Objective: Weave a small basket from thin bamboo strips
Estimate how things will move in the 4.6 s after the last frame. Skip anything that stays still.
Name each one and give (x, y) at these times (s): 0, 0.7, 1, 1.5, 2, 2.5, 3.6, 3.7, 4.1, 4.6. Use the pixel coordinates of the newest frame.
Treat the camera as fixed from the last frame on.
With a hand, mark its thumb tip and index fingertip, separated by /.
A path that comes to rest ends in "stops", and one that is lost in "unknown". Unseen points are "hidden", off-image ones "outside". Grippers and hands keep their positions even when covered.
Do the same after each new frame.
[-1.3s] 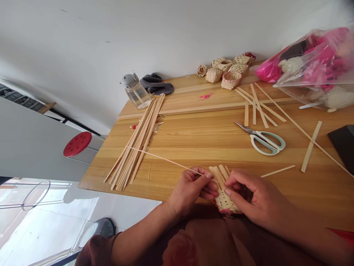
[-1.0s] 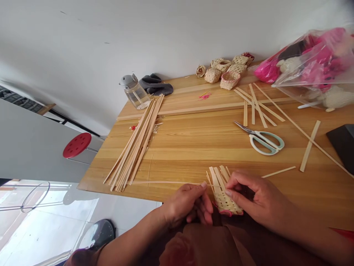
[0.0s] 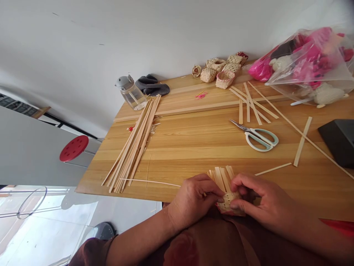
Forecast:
partly woven bamboo basket: (226, 194) (220, 189) (219, 189) (221, 188) (220, 188) (218, 189) (216, 188) (218, 189) (219, 190) (209, 184)
left hand: (217, 197)/(225, 199) (199, 202)/(208, 192) (202, 177)/(209, 167) (211, 172)/(214, 163) (220, 170)/(210, 169) (213, 171)/(207, 172) (205, 188)/(209, 186) (204, 188)/(208, 187) (204, 193)/(210, 198) (213, 194)/(198, 181)
right hand: (233, 199)/(235, 196) (229, 196)/(217, 183) (226, 195)/(215, 186) (220, 184)/(223, 191) (220, 186)/(223, 192) (219, 182)/(222, 188) (218, 199)/(215, 187) (219, 203)/(214, 185) (219, 204)/(215, 191) (223, 199)/(224, 190)

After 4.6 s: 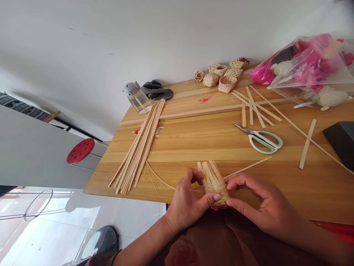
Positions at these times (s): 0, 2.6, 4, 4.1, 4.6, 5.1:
partly woven bamboo basket: (214, 185) (288, 150) (237, 162) (238, 165) (218, 152) (217, 153)
left hand: (218, 195)/(203, 183) (178, 145)/(180, 139) (227, 161)/(245, 164) (228, 162)/(243, 161) (231, 161)/(218, 145) (231, 164)/(214, 145)
right hand: (229, 200)/(229, 192) (309, 149)/(272, 150) (291, 160)/(268, 148) (282, 161)/(261, 153) (243, 158)/(232, 148) (236, 152)/(224, 140)

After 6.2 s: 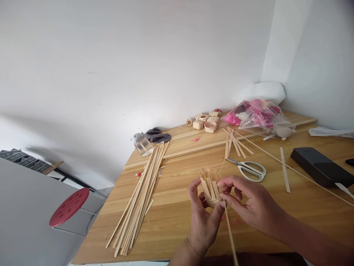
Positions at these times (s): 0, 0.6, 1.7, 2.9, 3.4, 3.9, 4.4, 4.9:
partly woven bamboo basket: (212, 191) (210, 190) (217, 197) (211, 188) (212, 187) (214, 190) stops
left hand: (224, 199)/(202, 181) (217, 198)/(218, 187) (223, 200)/(218, 196) (218, 194)/(207, 185) (216, 192)/(207, 188) (217, 196)/(208, 190) (218, 196)/(208, 186) (223, 205)/(210, 180)
right hand: (226, 191)/(221, 188) (224, 190)/(217, 185) (213, 183)/(218, 187) (222, 196)/(217, 185) (221, 196)/(219, 187) (222, 201)/(222, 192) (223, 200)/(221, 192) (227, 191)/(214, 177)

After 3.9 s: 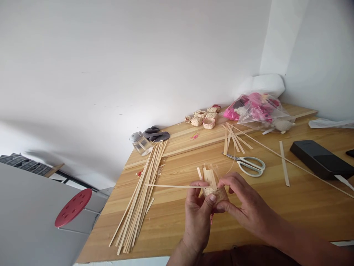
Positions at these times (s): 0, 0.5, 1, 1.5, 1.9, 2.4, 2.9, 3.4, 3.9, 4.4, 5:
left hand: (215, 193)/(207, 188) (216, 193)/(207, 184) (221, 202)/(208, 177) (224, 205)/(211, 180) (228, 205)/(216, 189) (225, 198)/(210, 189) (226, 196)/(211, 192) (225, 197)/(210, 193) (224, 199)/(212, 188) (209, 189)/(207, 192) (220, 201)/(205, 186)
right hand: (221, 197)/(220, 189) (222, 197)/(219, 189) (225, 188)/(212, 175) (221, 179)/(213, 178) (220, 181)/(216, 183) (220, 194)/(216, 199) (221, 193)/(221, 201) (218, 189)/(219, 194) (220, 185)/(217, 189) (219, 188)/(218, 193) (223, 196)/(218, 188)

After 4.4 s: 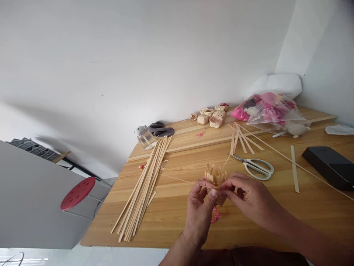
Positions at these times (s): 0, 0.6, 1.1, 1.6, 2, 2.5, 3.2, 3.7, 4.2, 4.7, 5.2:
partly woven bamboo basket: (216, 185) (218, 187) (222, 189) (221, 183) (221, 189) (220, 189) (219, 187) (223, 193) (224, 193) (224, 194) (218, 189)
left hand: (216, 188)/(212, 191) (227, 201)/(211, 184) (227, 198)/(215, 191) (223, 193)/(211, 176) (228, 200)/(209, 170) (225, 200)/(207, 175) (225, 199)/(216, 183) (225, 205)/(220, 188) (228, 204)/(218, 188) (231, 204)/(221, 190) (226, 198)/(215, 189)
right hand: (225, 187)/(224, 193) (229, 196)/(225, 188) (233, 202)/(225, 189) (230, 195)/(226, 180) (233, 199)/(227, 187) (232, 200)/(226, 188) (235, 193)/(229, 179) (226, 181)/(221, 181) (226, 185)/(223, 186) (227, 185)/(220, 180) (230, 185)/(221, 181)

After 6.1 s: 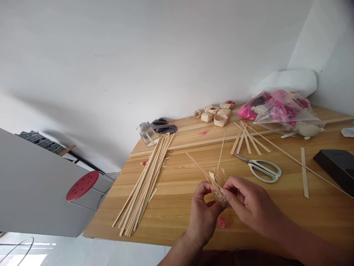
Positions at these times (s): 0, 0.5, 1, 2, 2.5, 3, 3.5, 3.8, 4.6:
left hand: (232, 200)/(218, 194) (229, 201)/(219, 191) (225, 204)/(218, 190) (226, 200)/(209, 196) (220, 196)/(208, 186) (224, 198)/(214, 188) (233, 205)/(211, 181) (232, 207)/(216, 185) (232, 209)/(213, 182)
right hand: (225, 190)/(230, 197) (226, 187)/(225, 190) (224, 188)/(225, 191) (229, 193)/(222, 190) (227, 200)/(222, 184) (225, 199)/(224, 186) (226, 200)/(228, 182) (227, 200)/(230, 181) (229, 201)/(221, 181)

